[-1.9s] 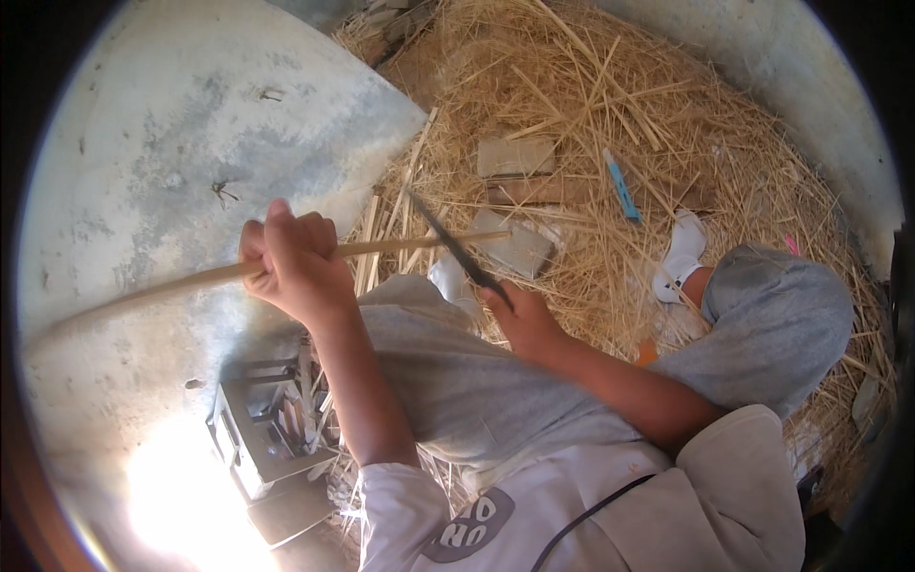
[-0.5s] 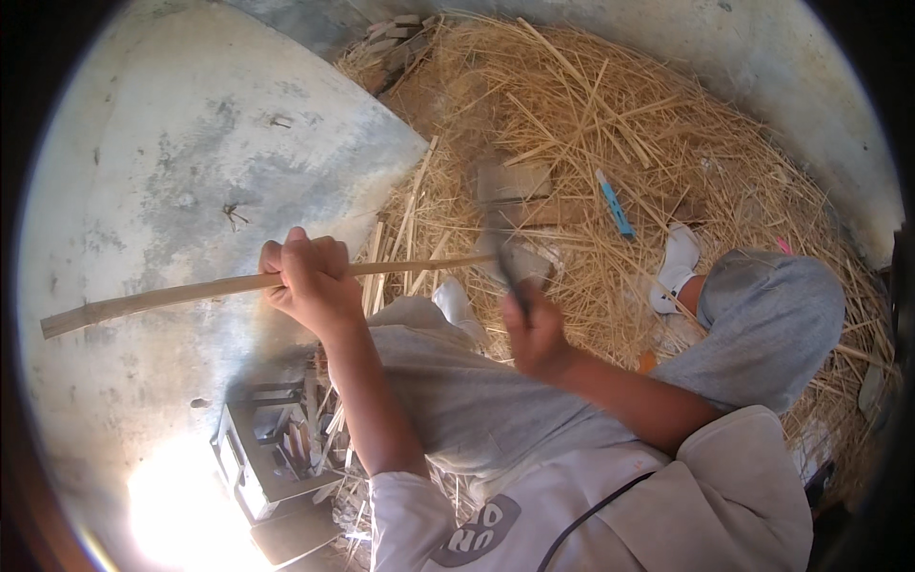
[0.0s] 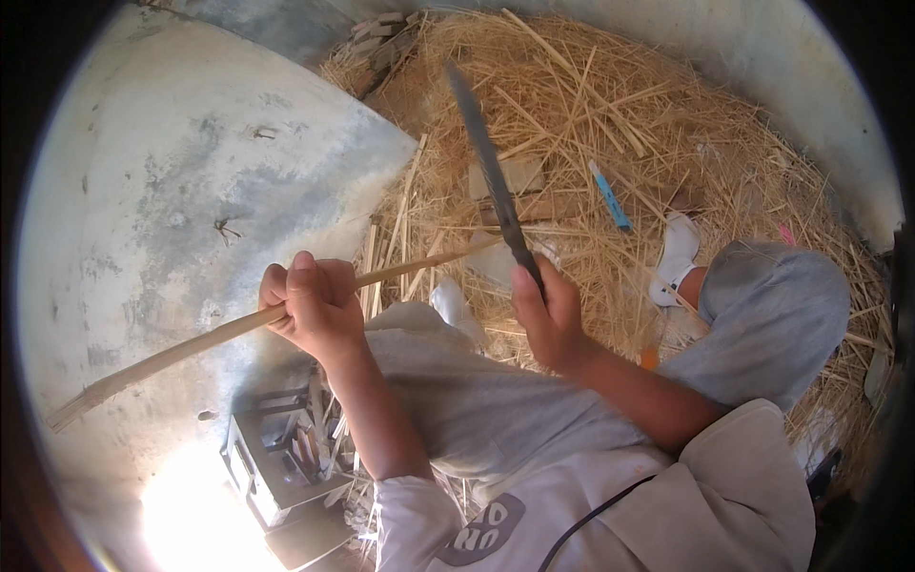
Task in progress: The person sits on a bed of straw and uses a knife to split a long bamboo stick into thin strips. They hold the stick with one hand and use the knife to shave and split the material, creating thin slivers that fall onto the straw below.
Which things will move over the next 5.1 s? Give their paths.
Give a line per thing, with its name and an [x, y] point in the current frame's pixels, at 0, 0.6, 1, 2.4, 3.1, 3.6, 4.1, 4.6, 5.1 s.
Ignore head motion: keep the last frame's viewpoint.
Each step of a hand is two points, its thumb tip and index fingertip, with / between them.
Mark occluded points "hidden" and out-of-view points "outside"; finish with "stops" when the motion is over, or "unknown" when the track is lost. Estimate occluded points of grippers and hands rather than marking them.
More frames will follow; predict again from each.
long bamboo stick: [363, 280] [371, 278] [359, 269] [293, 280] [376, 272] [383, 267] [377, 284] [374, 291] [356, 299]
large black knife: [500, 197] [520, 184] [496, 267] [467, 243] [532, 182] [491, 271] [520, 172] [530, 175] [556, 212]
left hand: [307, 252]/[300, 308] [303, 244]/[293, 310] [298, 224]/[284, 287] [337, 225]/[319, 275] [293, 285]/[308, 313] [330, 238]/[311, 297] [328, 268]/[313, 326] [312, 265]/[293, 335] [296, 260]/[282, 325]
right hand: [516, 274]/[518, 292] [527, 253]/[524, 267] [496, 284]/[509, 298] [488, 282]/[505, 302] [533, 249]/[521, 272] [506, 300]/[505, 321] [535, 234]/[537, 269] [544, 222]/[547, 264] [509, 309]/[506, 330]

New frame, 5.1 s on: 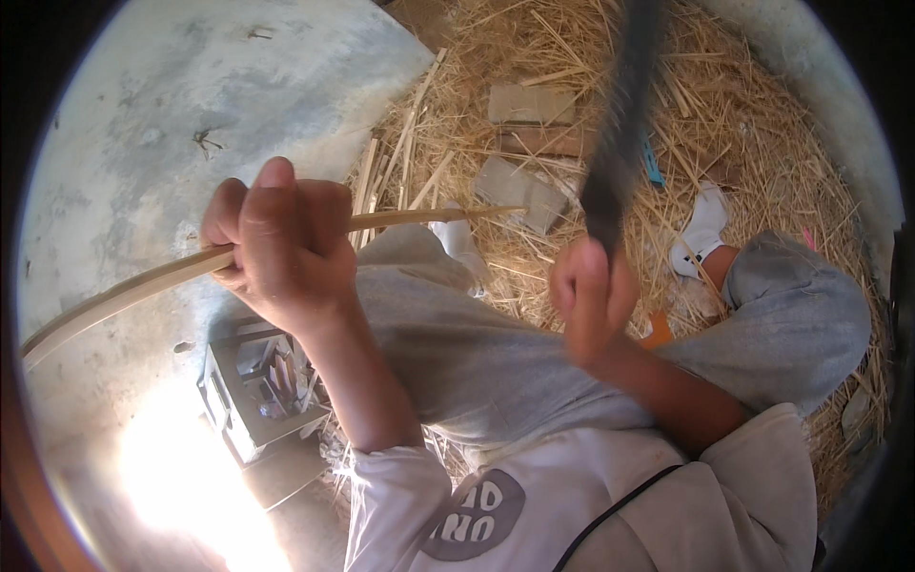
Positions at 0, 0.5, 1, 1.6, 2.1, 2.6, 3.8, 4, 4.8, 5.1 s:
long bamboo stick: [360, 222] [336, 244] [337, 237] [347, 219] [334, 212] [341, 159] [376, 77] [358, 81] [341, 121] [342, 138]
large black knife: [619, 150] [482, 241] [492, 262] [513, 168] [471, 205] [508, 96] [495, 176] [478, 162] [471, 192] [496, 177]
left hand: [277, 162]/[252, 257] [260, 211]/[246, 285] [255, 196]/[244, 273] [279, 164]/[252, 244] [267, 160]/[241, 239] [296, 84]/[248, 155] outside/[301, 22] [331, 2]/[281, 49] [304, 41]/[269, 99] [310, 46]/[264, 118]
right hand: [549, 254]/[535, 276] [500, 289]/[516, 309] [491, 278]/[502, 304] [522, 268]/[520, 261] [509, 240]/[517, 257] [534, 186]/[523, 204] [512, 180]/[521, 215] [492, 171]/[516, 213] [482, 207]/[496, 236] [524, 192]/[525, 238]

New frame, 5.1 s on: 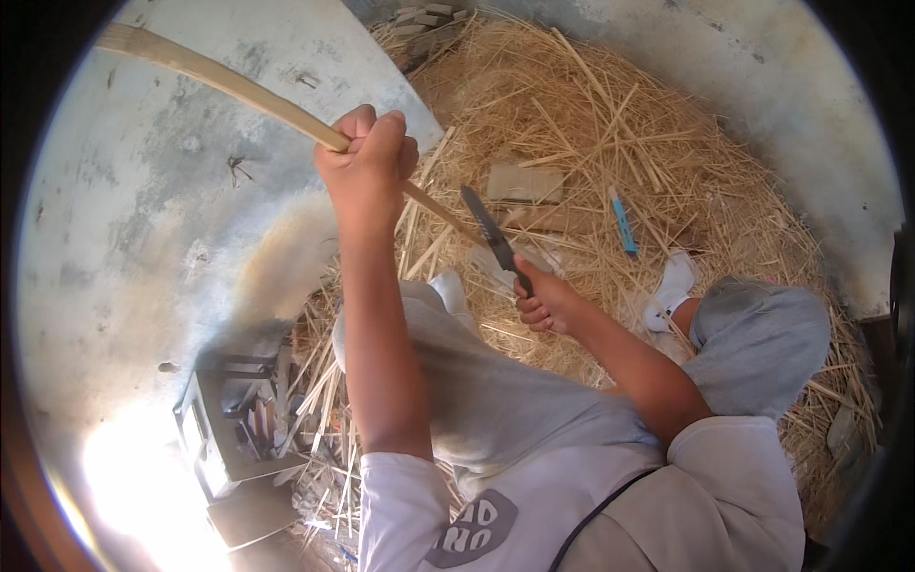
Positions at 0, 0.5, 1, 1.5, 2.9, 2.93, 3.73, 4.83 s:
long bamboo stick: [409, 187] [381, 201] [372, 204] [373, 210] [362, 224] [363, 223] [349, 221] [335, 237]
large black knife: [497, 243] [499, 255] [510, 258] [507, 253] [532, 277] [528, 273] [536, 293] [568, 285]
blue utility knife: [623, 225] [623, 225] [623, 225] [623, 225] [623, 225] [623, 225] [623, 225] [616, 204]
left hand: [395, 111]/[353, 156] [352, 138]/[316, 185] [333, 146]/[301, 198] [326, 150]/[299, 196] [319, 171]/[291, 221] [319, 171]/[291, 221] [295, 158]/[288, 207] [197, 238]/[264, 244]
right hand: [520, 257]/[519, 295] [517, 263]/[532, 301] [516, 271]/[536, 305] [508, 268]/[521, 311] [539, 283]/[548, 316] [538, 285]/[548, 318] [540, 310]/[549, 339] [606, 233]/[619, 223]

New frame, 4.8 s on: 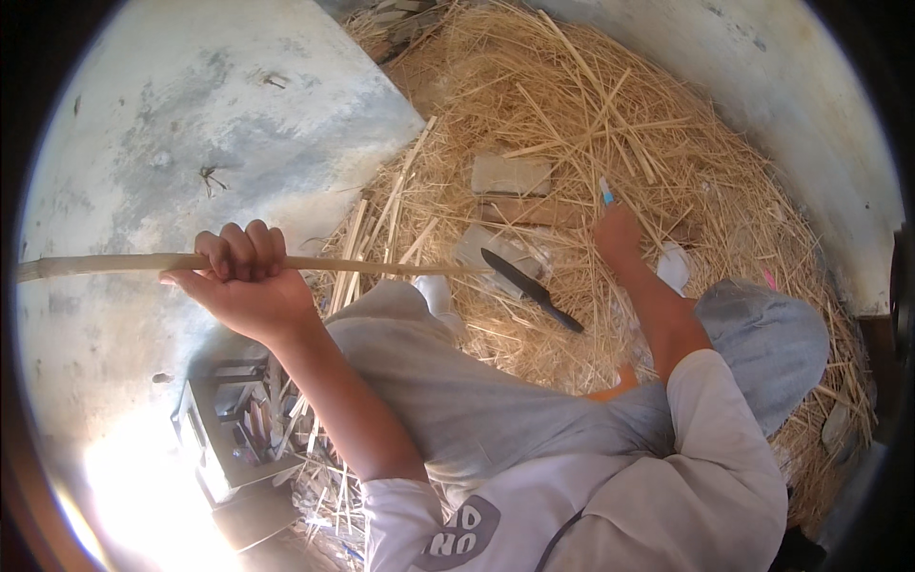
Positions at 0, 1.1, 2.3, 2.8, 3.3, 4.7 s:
long bamboo stick: [297, 263] [294, 412] [528, 235] [557, 212] [479, 190] [589, 249]
blue utility knife: [608, 197] [560, 99] [671, 25] [659, 18] [515, 191] [656, 38]
left hand: [158, 279]/[225, 277] [187, 521]/[216, 513] [561, 526]/[574, 489] [559, 248]/[546, 281] [481, 208]/[493, 242] [581, 274]/[579, 298]
right hand: [597, 227]/[611, 216] [552, 115]/[567, 121] [637, 33]/[635, 41] [633, 29]/[630, 16] [513, 191]/[524, 185] [654, 57]/[663, 66]

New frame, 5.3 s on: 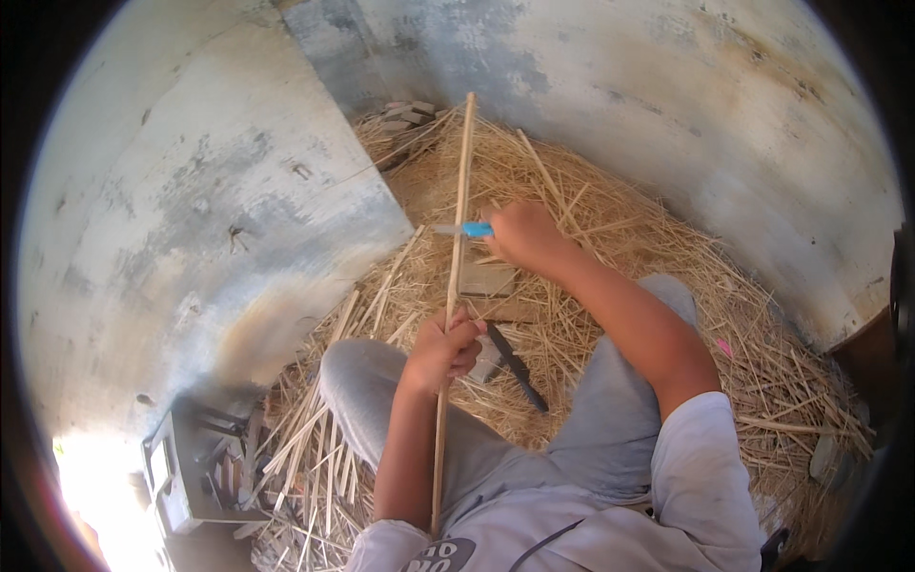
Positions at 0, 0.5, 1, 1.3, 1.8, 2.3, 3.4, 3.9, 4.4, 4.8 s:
long bamboo stick: [453, 289] [451, 293] [508, 304] [518, 307] [468, 297] [420, 288] [529, 285] [469, 285] [351, 367] [312, 305]
blue utility knife: [475, 229] [473, 216] [536, 152] [550, 137] [491, 179] [442, 264] [561, 147] [539, 208] [553, 317] [581, 322]
left hand: [483, 325]/[456, 333] [485, 325]/[453, 325] [531, 351]/[510, 347] [531, 358]/[516, 362] [469, 318]/[474, 329] [418, 294]/[433, 309] [526, 306]/[527, 325] [471, 295]/[477, 311] [351, 267]/[354, 269] [317, 239]/[375, 260]
right hand: [492, 232]/[503, 230] [504, 212]/[503, 208] [555, 151]/[556, 153] [560, 150]/[563, 154] [488, 191]/[500, 196] [464, 254]/[467, 251] [570, 159]/[577, 163] [549, 224]/[563, 224] [564, 327]/[571, 319] [523, 393]/[539, 389]

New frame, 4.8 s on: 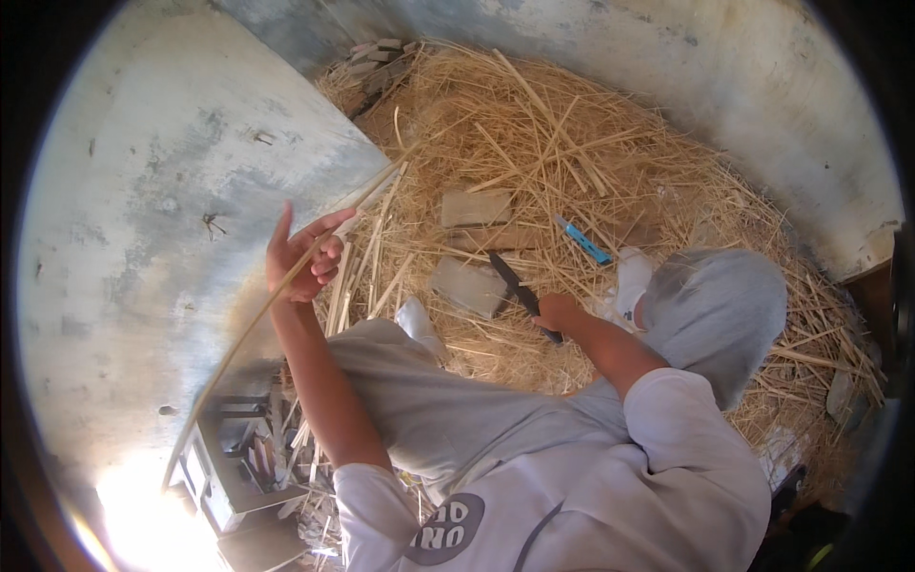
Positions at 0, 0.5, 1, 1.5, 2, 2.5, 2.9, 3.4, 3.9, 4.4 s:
long bamboo stick: [290, 276] [302, 298] [262, 203] [352, 177] [304, 198] [286, 211] [305, 214] [324, 214] [360, 183] [334, 221]
large black knife: [523, 295] [519, 303] [520, 295] [534, 287] [537, 280] [551, 270] [626, 236] [633, 240] [519, 247] [518, 269]
left hand: [282, 206]/[349, 212] [242, 227]/[350, 220] [266, 199]/[329, 194] [378, 171]/[382, 185] [307, 160]/[334, 147] [280, 174]/[320, 164] [292, 181]/[330, 170] [325, 180]/[352, 167] [364, 162]/[403, 186] [331, 185]/[369, 220]
right hand: [533, 323]/[550, 317] [541, 325]/[549, 318] [541, 316]/[557, 316] [543, 312]/[560, 314] [547, 299]/[560, 303] [574, 280]/[579, 289] [627, 245]/[630, 254] [622, 251]/[624, 261] [507, 279]/[515, 280] [518, 298]/[525, 305]

